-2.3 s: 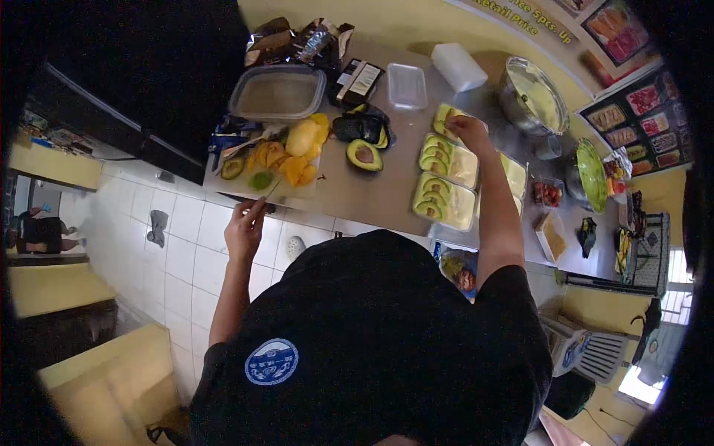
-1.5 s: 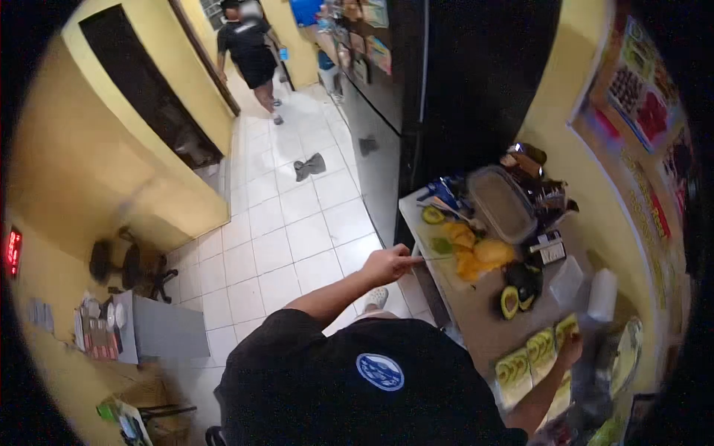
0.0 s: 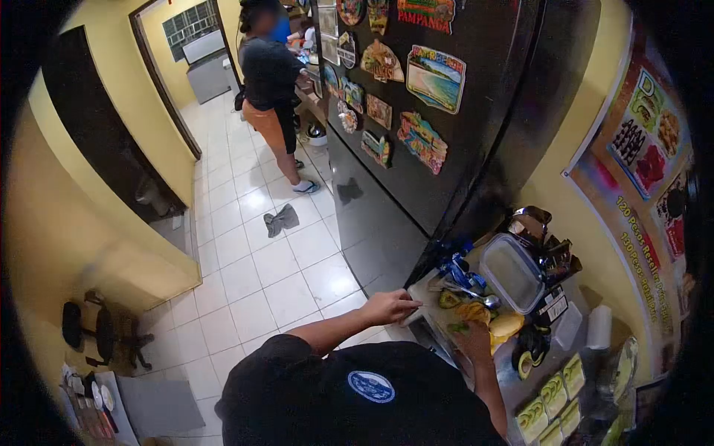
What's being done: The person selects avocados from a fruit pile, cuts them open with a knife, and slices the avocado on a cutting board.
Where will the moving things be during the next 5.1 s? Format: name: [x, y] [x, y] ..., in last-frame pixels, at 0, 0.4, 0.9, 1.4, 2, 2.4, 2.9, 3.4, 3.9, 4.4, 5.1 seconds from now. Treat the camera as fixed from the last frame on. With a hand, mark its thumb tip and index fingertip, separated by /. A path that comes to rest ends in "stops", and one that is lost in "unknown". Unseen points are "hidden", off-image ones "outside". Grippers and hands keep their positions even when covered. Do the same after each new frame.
small kitchen knife: [424, 306] [426, 313] [428, 317] [438, 322] [451, 319] [453, 322] [456, 327] [462, 326] [466, 350] [456, 341] [455, 328]
avocado slice: hidden hidden hidden hidden hidden hidden hidden [524, 342] [576, 366] stops
left hand: [407, 312]/[421, 304] [408, 318]/[422, 312] [411, 318]/[426, 315] [421, 322]/[437, 319] [433, 322]/[453, 320] [436, 324]/[453, 321] [440, 328]/[453, 328] [445, 331]/[457, 327] [455, 358]/[466, 352] [445, 349]/[457, 342] [444, 330]/[454, 326]
right hand: [454, 338]/[464, 322] [451, 336]/[460, 326] [455, 335]/[460, 323] [453, 337]/[459, 324] [454, 337]/[459, 323] [453, 340]/[457, 321] [463, 338]/[466, 328] [532, 347]/[531, 339] [580, 365]/[580, 362] [583, 354]/[587, 347] [462, 342]/[466, 331]

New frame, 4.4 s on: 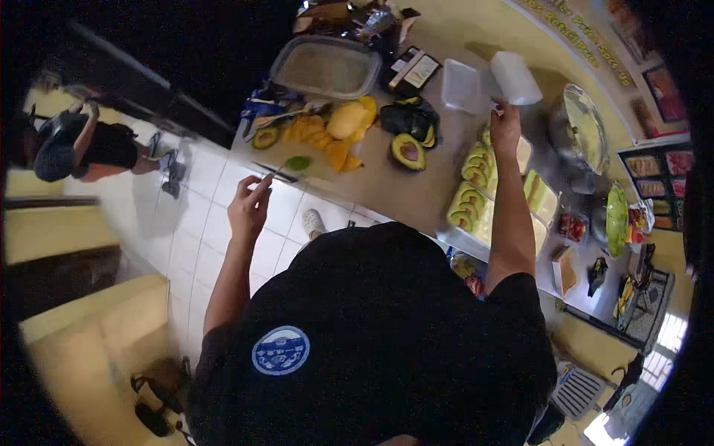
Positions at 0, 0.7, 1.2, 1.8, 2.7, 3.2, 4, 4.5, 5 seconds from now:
small kitchen knife: [272, 175] [271, 162] [273, 162] [283, 161] [297, 160] [290, 166] [268, 163] [283, 161] [285, 163]
peeled green avocado piece: [297, 163] [292, 163] [294, 164] [301, 158] [313, 162] [313, 162] [313, 162] [307, 162] [305, 163]
left hand: [268, 191]/[271, 177] [262, 171]/[269, 161] [264, 171]/[272, 163] [272, 170]/[280, 163] [282, 180]/[288, 168] [277, 193]/[281, 177] [254, 178]/[258, 167] [270, 171]/[279, 161] [272, 172]/[281, 163]
right hand: [494, 111]/[493, 100] [295, 170]/[295, 155] [299, 168]/[295, 155] [303, 163]/[299, 150] [492, 119]/[489, 110] [508, 120]/[509, 113] [326, 155]/[329, 138] [310, 170]/[310, 155] [311, 171]/[310, 156]

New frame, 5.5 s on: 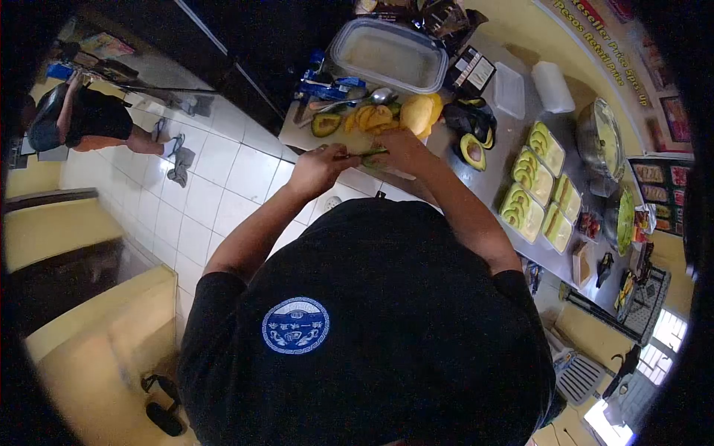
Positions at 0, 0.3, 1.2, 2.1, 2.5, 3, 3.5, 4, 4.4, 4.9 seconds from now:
small kitchen knife: [364, 155] [350, 148] [437, 159] [361, 161] [340, 164] [345, 162] [359, 156] [356, 159] [357, 154] [350, 141]
avocado slice: hidden [388, 125] [553, 235] stops
left hand: [343, 164]/[356, 158] [331, 161]/[346, 153] [417, 173]/[429, 162] [349, 173]/[355, 161] [326, 172]/[325, 166] [330, 170]/[337, 159] [349, 165]/[354, 155] [344, 167]/[356, 158] [341, 164]/[355, 154] [337, 157]/[344, 143]
right hand: [377, 157]/[376, 145] [397, 127]/[395, 128] [556, 232]/[557, 232] [399, 166]/[396, 140] [381, 161]/[374, 142] [378, 164]/[374, 150] [378, 164]/[377, 150] [376, 164]/[373, 147] [380, 154]/[375, 140] [487, 166]/[484, 158]

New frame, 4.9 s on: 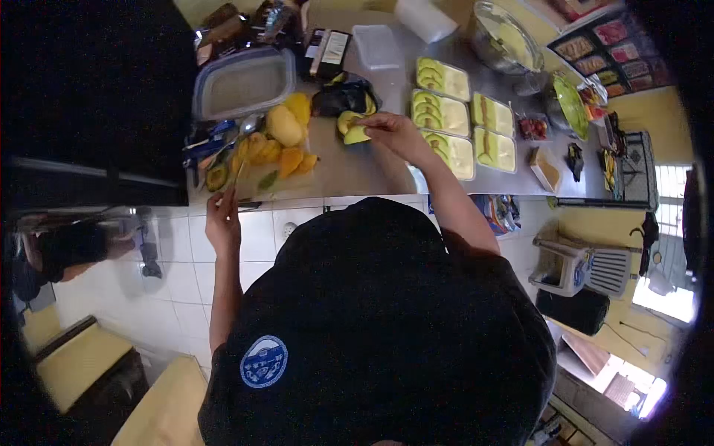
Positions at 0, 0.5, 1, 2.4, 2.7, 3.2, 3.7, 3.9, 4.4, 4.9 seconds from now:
small kitchen knife: [235, 182] [264, 157] [240, 175] [248, 191] [248, 192] [250, 179] [317, 170] [330, 164] [331, 154] [245, 190]
avocado slice: [356, 135] [484, 147] stops
avocado slice: hidden hidden hidden hidden hidden [267, 162] [373, 130] [465, 126] [484, 140] [484, 140]
left hand: [233, 202]/[231, 187] [264, 180]/[260, 163] [242, 195]/[236, 181] [239, 206]/[244, 192] [241, 208]/[248, 194] [241, 198]/[246, 184] [299, 190]/[309, 179] [313, 191]/[320, 173] [314, 179]/[318, 163] [238, 206]/[238, 194]
right hand: [367, 134]/[362, 127] [491, 145]/[489, 141] [486, 130]/[492, 120] [273, 183]/[265, 173] [274, 183]/[264, 173] [281, 160]/[275, 150] [386, 133]/[384, 127] [474, 128]/[473, 125] [495, 131]/[498, 127] [330, 132]/[325, 119]

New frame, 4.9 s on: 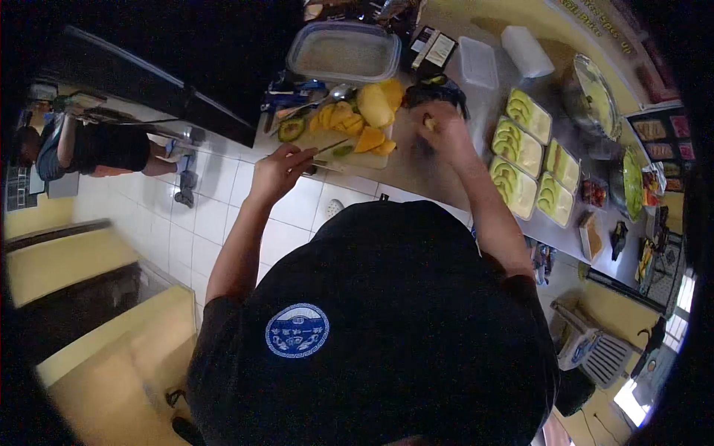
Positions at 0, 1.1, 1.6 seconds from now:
small kitchen knife: [320, 151] [323, 149] [313, 134]
left hand: [308, 163]/[312, 152] [303, 160]/[316, 154] [301, 153]/[304, 140]
right hand: [421, 126]/[420, 112] [347, 148]/[347, 142] [497, 130]/[497, 122]

